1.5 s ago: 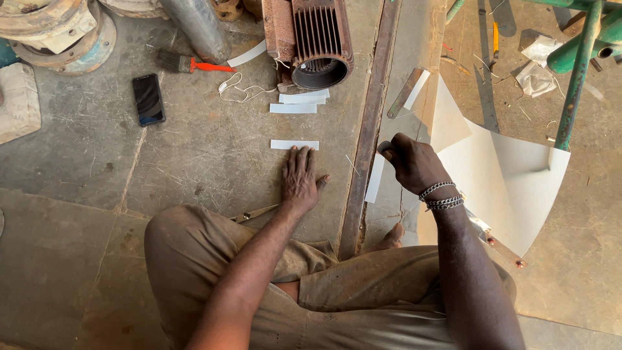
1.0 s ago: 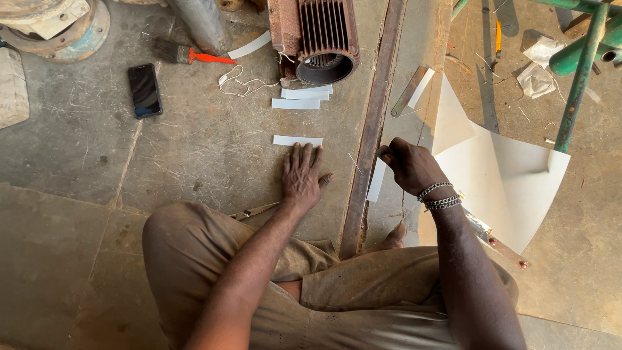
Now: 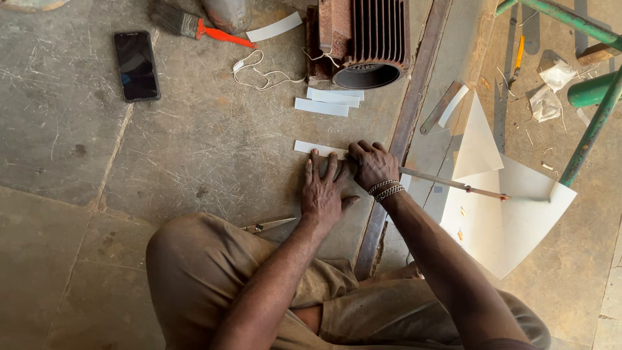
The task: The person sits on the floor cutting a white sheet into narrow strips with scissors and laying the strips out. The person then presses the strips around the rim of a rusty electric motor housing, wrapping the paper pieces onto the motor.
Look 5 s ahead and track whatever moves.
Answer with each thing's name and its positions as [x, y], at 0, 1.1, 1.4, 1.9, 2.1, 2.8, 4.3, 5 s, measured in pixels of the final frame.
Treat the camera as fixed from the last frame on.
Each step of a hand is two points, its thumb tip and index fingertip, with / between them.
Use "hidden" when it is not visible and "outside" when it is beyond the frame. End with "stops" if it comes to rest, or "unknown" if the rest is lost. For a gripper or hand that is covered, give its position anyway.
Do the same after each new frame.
white paper strip: [321, 150] [320, 144] [319, 143] [320, 141] [319, 136] [304, 139] [318, 155] [320, 155]
long flat metal blade: [431, 178] [429, 174] [430, 174] [437, 172] [461, 203] [472, 214] [430, 177] [434, 176]
left hand: [357, 200]/[345, 162] [361, 193]/[344, 148] [359, 196]/[345, 154] [353, 191]/[342, 151] [336, 153]/[308, 129] [341, 154]/[327, 124] [353, 198]/[344, 167] [356, 205]/[345, 167]
right hand: [348, 159]/[353, 155] [352, 136]/[355, 131] [348, 153]/[352, 148] [354, 134]/[359, 132] [378, 163]/[383, 164] [401, 159]/[410, 158] [348, 164]/[351, 160] [349, 163]/[354, 157]

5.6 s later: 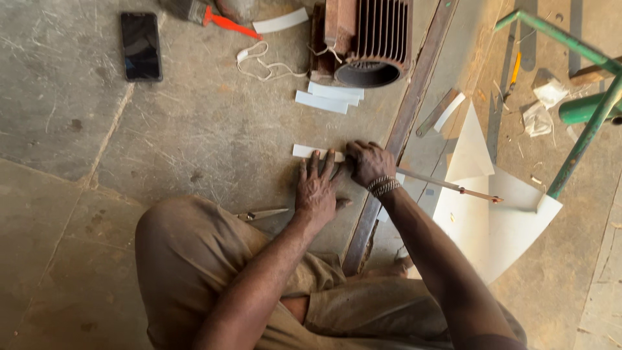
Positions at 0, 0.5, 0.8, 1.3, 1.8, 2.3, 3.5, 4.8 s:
white paper strip: [318, 154] [317, 161] [322, 164] [306, 153] [250, 104] stops
curved white paper strip: [281, 22] [281, 22] [281, 22] [281, 22] [281, 22] [277, 20] [359, 129] [358, 145]
long flat metal blade: [425, 179] [411, 187] [408, 186] [407, 188] [406, 188] [406, 187] [411, 180] [411, 180]
left hand: [349, 205]/[342, 164] [336, 177]/[337, 137] [328, 167]/[329, 146] [321, 140]/[324, 131] [270, 64]/[262, 42] [263, 30]/[259, 12] [324, 138]/[331, 120] [320, 146]/[316, 126]
right hand: [349, 162]/[349, 152] [355, 132]/[363, 130] [356, 130]/[366, 125] [365, 145]/[369, 129] [365, 154]/[368, 139] [357, 159]/[361, 143] [347, 211]/[348, 186] [336, 209]/[336, 183]

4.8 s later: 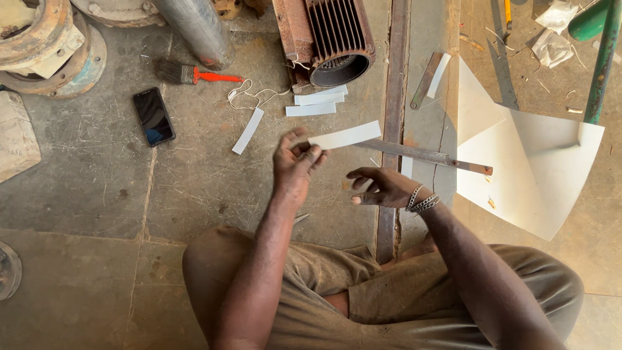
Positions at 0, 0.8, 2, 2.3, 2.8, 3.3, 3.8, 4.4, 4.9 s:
curved white paper strip: [345, 136] [400, 160] [401, 170] [403, 167] [398, 177] [395, 183] [400, 179] [387, 163] [378, 152]
left hand: [316, 149]/[308, 132] [356, 169]/[358, 168] [358, 172]/[361, 172] [358, 172]/[360, 171] [353, 170]/[356, 169] [354, 170]/[357, 169] [357, 166]/[359, 167] [360, 142]/[353, 162] [357, 145]/[355, 161]
right hand: [353, 202]/[348, 178] [370, 171]/[365, 177] [360, 171]/[361, 180] [365, 165]/[361, 178] [359, 169]/[361, 186] [355, 172]/[358, 186] [364, 171]/[363, 183] [336, 147]/[330, 157] [350, 155]/[338, 162]

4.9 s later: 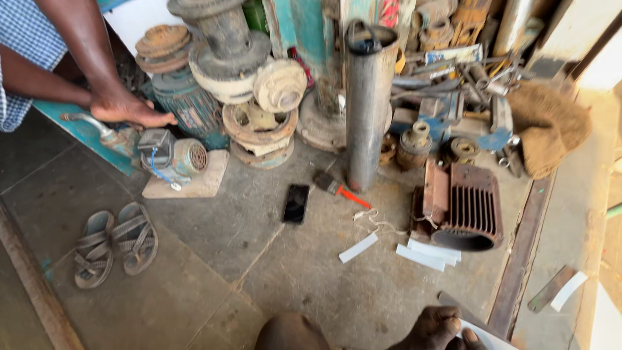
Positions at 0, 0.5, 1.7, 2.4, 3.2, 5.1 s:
curved white paper strip: [486, 337] outside [454, 341] outside outside hidden
left hand: [463, 318]/[454, 333] [452, 331]/[448, 346] [461, 327]/[462, 325] [461, 343]/[464, 344] [465, 349]/[467, 348] unknown
right hand: [449, 324]/[432, 322] [470, 343]/outside outside outside [470, 345]/outside unknown

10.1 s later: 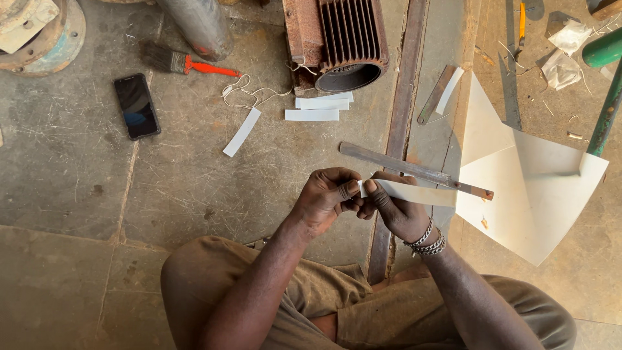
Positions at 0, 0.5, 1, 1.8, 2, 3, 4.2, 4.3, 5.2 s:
curved white paper strip: [408, 192] [399, 208] [411, 189] [388, 188] [384, 189] [389, 181] [320, 171] [313, 166] [321, 155]
long flat metal blade: [416, 171] [416, 171] [416, 171] [416, 171] [416, 171] [416, 171] [416, 167] [417, 172] [436, 189]
left hand: [354, 182]/[359, 181] [357, 184]/[359, 186] [361, 179]/[363, 192] [348, 179]/[350, 194] [346, 176]/[348, 190] [350, 175]/[352, 192] [367, 207]/[340, 169] [359, 197]/[338, 160] [359, 199]/[345, 163]
right hand: [368, 184]/[366, 200] [360, 187]/[358, 200] [375, 181]/[363, 193] [367, 185]/[355, 203] [363, 186]/[352, 202] [366, 179]/[353, 195] [365, 153]/[370, 133] [365, 153]/[370, 135] [354, 161]/[355, 159]

